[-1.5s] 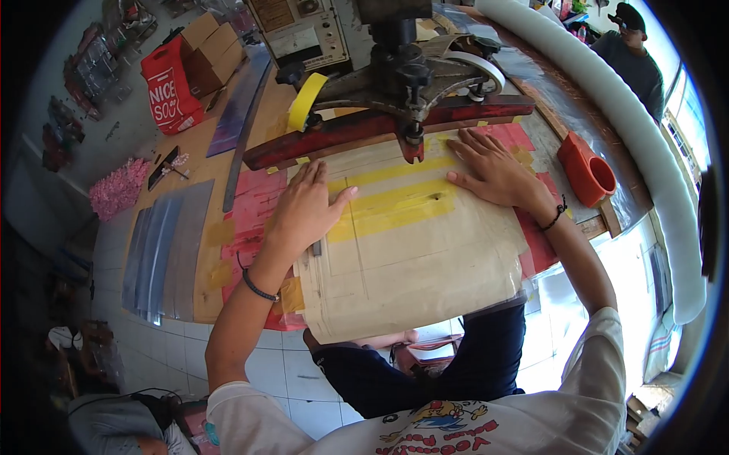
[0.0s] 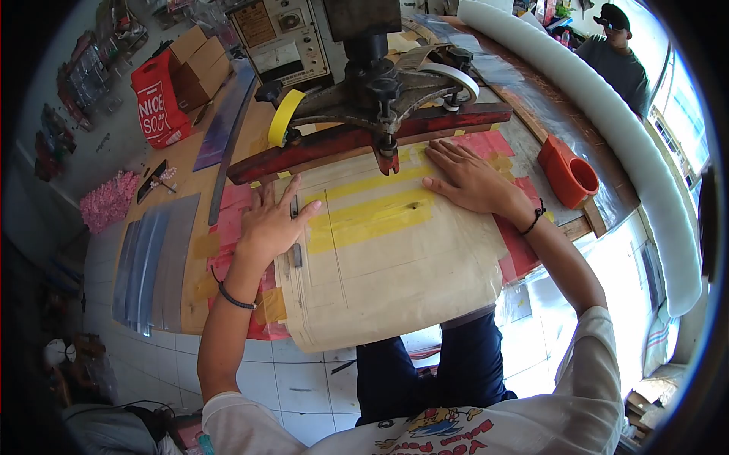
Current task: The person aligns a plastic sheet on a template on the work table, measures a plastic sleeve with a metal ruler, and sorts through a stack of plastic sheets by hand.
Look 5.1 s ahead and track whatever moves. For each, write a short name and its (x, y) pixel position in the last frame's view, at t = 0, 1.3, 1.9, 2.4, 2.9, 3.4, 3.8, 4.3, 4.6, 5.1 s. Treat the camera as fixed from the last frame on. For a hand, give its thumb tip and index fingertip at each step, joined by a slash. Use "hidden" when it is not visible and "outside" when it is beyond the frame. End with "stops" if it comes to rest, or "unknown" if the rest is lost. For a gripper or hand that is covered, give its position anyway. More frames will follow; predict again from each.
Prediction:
left hand: (318, 206)/(291, 176) (316, 200)/(290, 173) (316, 199)/(291, 172) (303, 209)/(265, 181) (307, 233)/(259, 204) (309, 239)/(256, 196) (311, 241)/(259, 197) (311, 243)/(258, 228) (311, 243)/(259, 225) (312, 243)/(265, 222)
right hand: (429, 182)/(434, 147) (433, 174)/(431, 146) (438, 177)/(438, 144) (462, 176)/(453, 160) (458, 183)/(453, 176) (455, 195)/(452, 178) (458, 178)/(458, 162) (448, 164)/(450, 138) (443, 165)/(448, 140) (438, 161)/(444, 139)

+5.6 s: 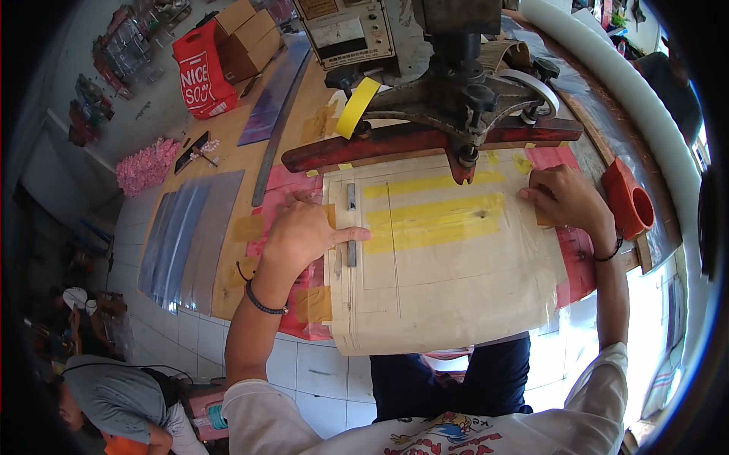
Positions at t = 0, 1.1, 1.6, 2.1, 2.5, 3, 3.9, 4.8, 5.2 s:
clear plastic sheet: (456, 253) (460, 253) (461, 254) (457, 252) (448, 255) (451, 258) (464, 275) (465, 274) (467, 267)
left hand: (363, 239)/(312, 214) (369, 237)/(317, 233) (359, 235)/(312, 235) (355, 218)/(305, 213) (353, 213)/(303, 191) (349, 216)/(309, 192) (354, 333)/(328, 307) (353, 341)/(328, 312) (346, 337)/(326, 310)
right hand: (527, 194)/(541, 192) (529, 186)/(548, 189) (529, 188)/(547, 187) (538, 186)/(553, 183) (539, 182)/(551, 185) (543, 185)/(552, 184) (581, 282)/(571, 265) (564, 293)/(566, 280) (581, 303)/(568, 279)

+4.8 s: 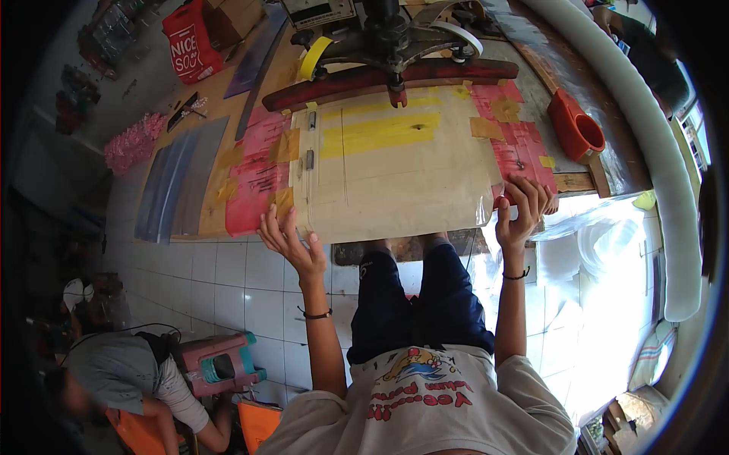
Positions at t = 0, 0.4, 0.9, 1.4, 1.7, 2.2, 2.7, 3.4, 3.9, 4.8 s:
right hand: (503, 195)/(505, 185) (520, 201)/(508, 184) (519, 202)/(507, 186) (519, 201)/(508, 185) (517, 200)/(506, 184) (517, 199)/(507, 184) (518, 201)/(507, 189) (517, 199)/(510, 186) (523, 195)/(510, 187) (428, 136)/(423, 108)

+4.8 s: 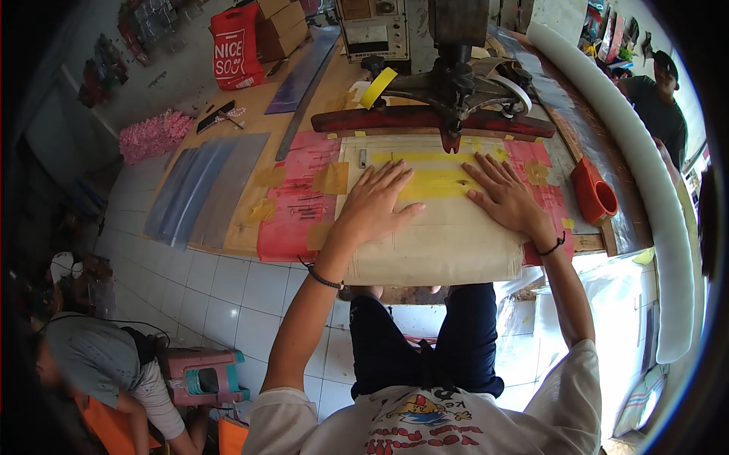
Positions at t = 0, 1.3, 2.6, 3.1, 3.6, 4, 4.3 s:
left hand: (419, 206)/(407, 169) (406, 197)/(405, 188) (399, 199)/(388, 178) (401, 189)/(400, 172) (373, 167)/(367, 134) (358, 156)/(349, 127) (354, 153)/(348, 128)
right hand: (473, 191)/(469, 163) (511, 195)/(514, 188) (512, 203)/(517, 184) (509, 208)/(507, 192) (517, 177)/(514, 177) (516, 182)/(512, 169) (523, 170)/(520, 154)

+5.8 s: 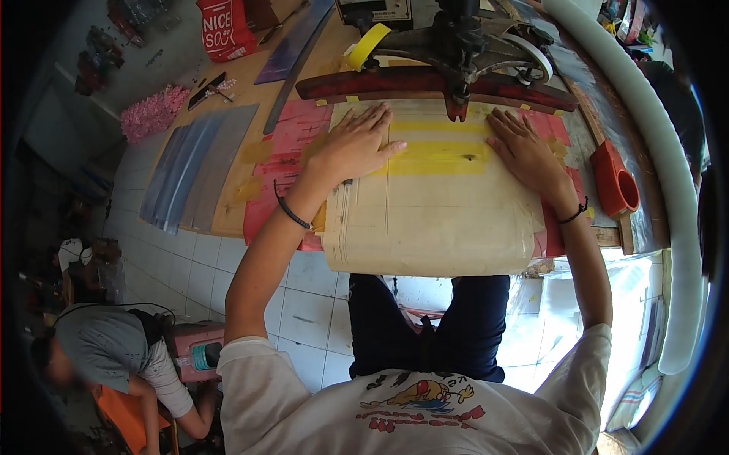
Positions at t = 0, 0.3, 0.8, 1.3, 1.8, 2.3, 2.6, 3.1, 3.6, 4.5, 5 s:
left hand: (402, 144)/(385, 107) (395, 135)/(375, 103) (392, 131)/(367, 103) (394, 137)/(365, 107) (384, 138)/(360, 111) (351, 230)/(343, 204) (363, 259)/(346, 232) (369, 253)/(347, 230) (367, 253)/(346, 230) unknown
right hand: (493, 140)/(495, 116) (492, 134)/(494, 112) (503, 147)/(503, 118) (503, 139)/(504, 114) (509, 140)/(505, 120) (570, 232)/(566, 227) (571, 239)/(561, 229) stops

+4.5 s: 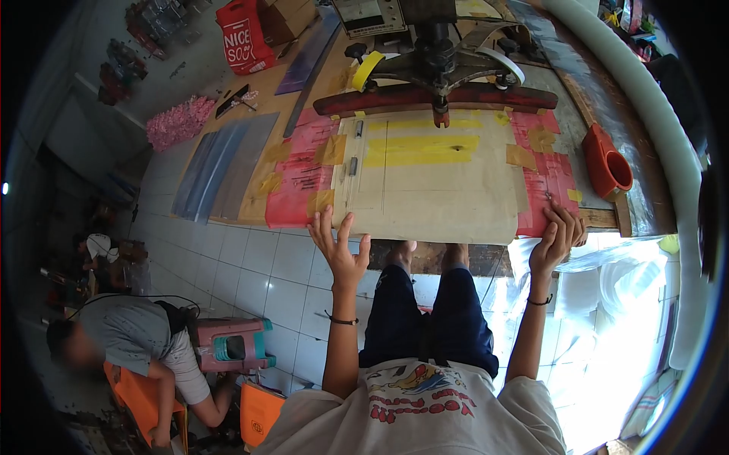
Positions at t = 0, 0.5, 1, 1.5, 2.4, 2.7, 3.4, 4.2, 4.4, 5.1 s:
clear plastic sheet: (435, 179) (435, 179) (435, 179) (435, 179) (432, 181) (430, 185) (441, 215) (376, 302) (373, 307) (338, 303)
long metal ruler: (309, 80) (309, 80) (309, 80) (309, 80) (309, 80) (309, 80) (309, 80) (307, 71) (310, 81) (312, 99)
right hand: (555, 222)/(548, 210) (554, 222)/(548, 211) (554, 222)/(548, 210) (564, 215)/(553, 211) (440, 164)/(441, 136) (446, 165)/(448, 137) (482, 191)/(492, 163) (279, 144)/(284, 124) (280, 151)/(291, 130) (298, 160)/(303, 147)

